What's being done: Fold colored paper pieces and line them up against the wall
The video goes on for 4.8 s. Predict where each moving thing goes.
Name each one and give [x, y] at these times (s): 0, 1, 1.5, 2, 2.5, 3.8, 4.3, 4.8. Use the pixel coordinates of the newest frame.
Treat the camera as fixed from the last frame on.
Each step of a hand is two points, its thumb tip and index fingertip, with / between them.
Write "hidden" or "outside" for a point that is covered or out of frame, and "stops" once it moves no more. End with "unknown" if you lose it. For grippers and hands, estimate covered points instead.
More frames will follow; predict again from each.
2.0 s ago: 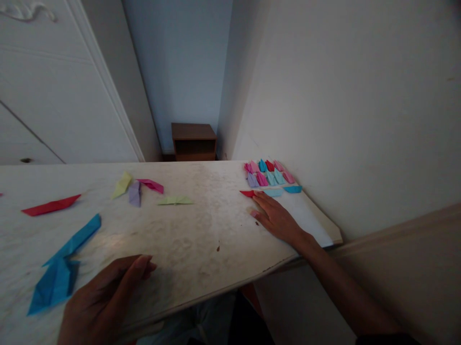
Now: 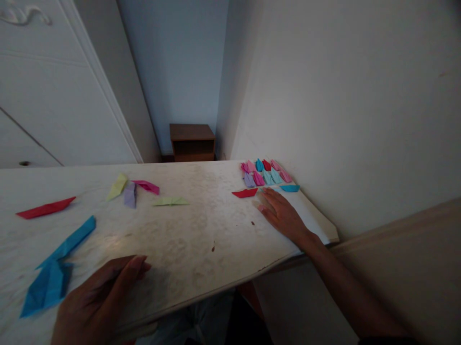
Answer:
wide pointed blue origami piece: [47, 288] [47, 288] [47, 288] [28, 298] outside [226, 173] [232, 170] [236, 174]
left hand: [141, 265]/[143, 266] [140, 262]/[145, 266] [89, 266]/[100, 267] [52, 299]/[35, 285] [13, 318]/outside [230, 170]/[221, 172] [235, 168]/[230, 168] [235, 170]/[233, 169]
right hand: [260, 207]/[257, 192] [244, 218]/[239, 202] [245, 228]/[249, 237] [248, 234]/[249, 232] [249, 234]/[250, 231] [248, 227]/[249, 237] stops

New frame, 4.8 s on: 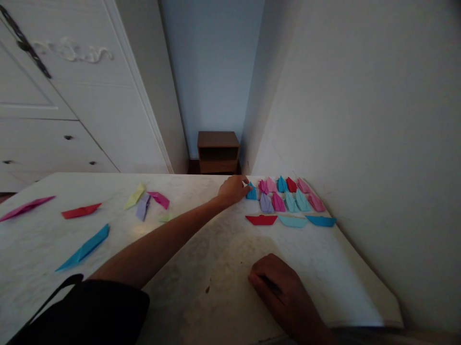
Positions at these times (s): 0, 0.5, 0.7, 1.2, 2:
left hand: [251, 189]/[249, 186] [243, 205]/[244, 202] [209, 242]/[212, 246] [136, 289]/[146, 295] [129, 295]/[140, 298]
right hand: [252, 274]/[254, 286] [252, 274]/[253, 285] [249, 274]/[252, 282] [174, 233]/[181, 237] [161, 200]/[160, 202]

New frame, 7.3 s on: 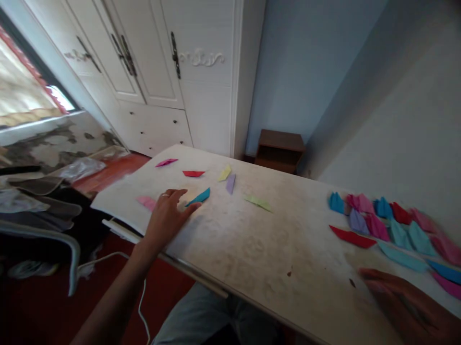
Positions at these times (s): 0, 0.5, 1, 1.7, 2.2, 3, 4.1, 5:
long blue paper boat: [200, 197] [203, 198] [232, 195] [448, 275] [419, 279] [411, 271] [401, 265] [401, 265]
left hand: [201, 202]/[191, 193] [199, 199]/[194, 198] [221, 196]/[223, 189] [424, 254]/[422, 255] [400, 266]/[391, 266] [403, 279]/[405, 275] [395, 271]/[392, 268] [225, 229]/[224, 233]

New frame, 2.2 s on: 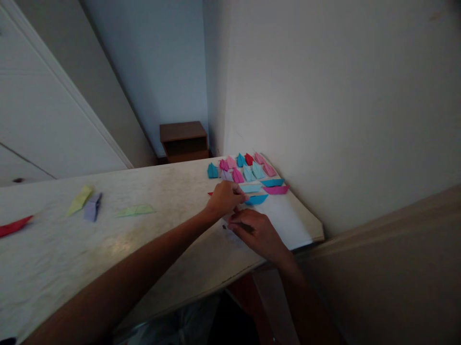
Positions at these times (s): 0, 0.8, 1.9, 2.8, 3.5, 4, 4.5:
pale green paper boat: [137, 211] [137, 211] [137, 211] [128, 217] [139, 217] [83, 243] [27, 281]
left hand: [246, 198]/[243, 201] [252, 205]/[254, 201] [233, 208]/[235, 205] [42, 295]/[58, 296] [16, 314]/[39, 308] [16, 304]/[38, 294] [2, 291]/[28, 285]
right hand: [231, 225]/[228, 228] [232, 224]/[230, 228] [231, 223]/[229, 227] [123, 218]/[129, 216] [137, 220]/[139, 213] [62, 242]/[86, 225] [23, 279]/[66, 255]

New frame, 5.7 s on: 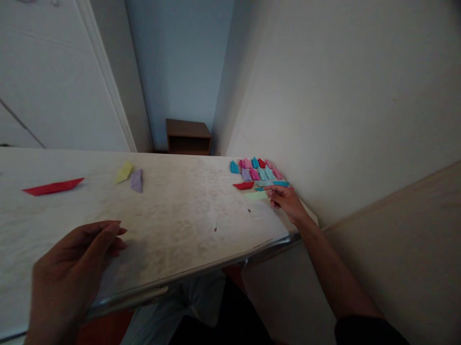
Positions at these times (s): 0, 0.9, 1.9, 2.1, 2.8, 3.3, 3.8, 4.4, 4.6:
pale green paper boat: [258, 196] [280, 198] [282, 197] stops
light pink paper boat: outside outside outside outside outside outside outside [41, 260] [104, 247]
right hand: [267, 192]/[264, 191] [288, 195]/[287, 193] [285, 201]/[281, 196] [284, 200]/[279, 195] [166, 236]/[165, 246] [121, 267]/[124, 267] [120, 271]/[125, 268] [122, 261]/[126, 245] [126, 249]/[126, 256]

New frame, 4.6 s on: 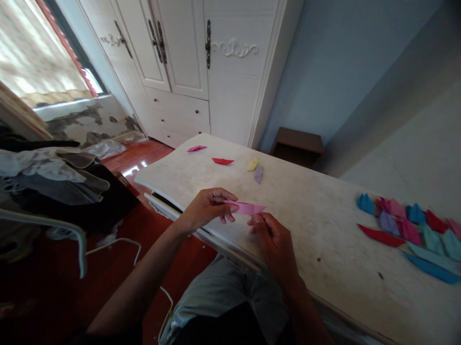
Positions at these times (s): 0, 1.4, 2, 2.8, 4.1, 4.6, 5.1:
light pink paper boat: [247, 208] [406, 266] [398, 249] [394, 243] [375, 240] stops
lavender paper boat: [259, 174] [259, 174] [259, 174] [259, 174] [259, 174] [258, 172] [268, 178]
left hand: [240, 210]/[237, 203] [378, 249]/[377, 251] [372, 246]/[364, 245] [367, 241]/[357, 244] [270, 211]/[266, 213] [265, 209]/[261, 211] [262, 198]/[259, 198]
right hand: [256, 218]/[250, 221] [451, 294]/[423, 290] [377, 255]/[370, 241] [380, 255]/[376, 244] [262, 186]/[262, 178] [260, 180]/[262, 184] [278, 188]/[276, 191]

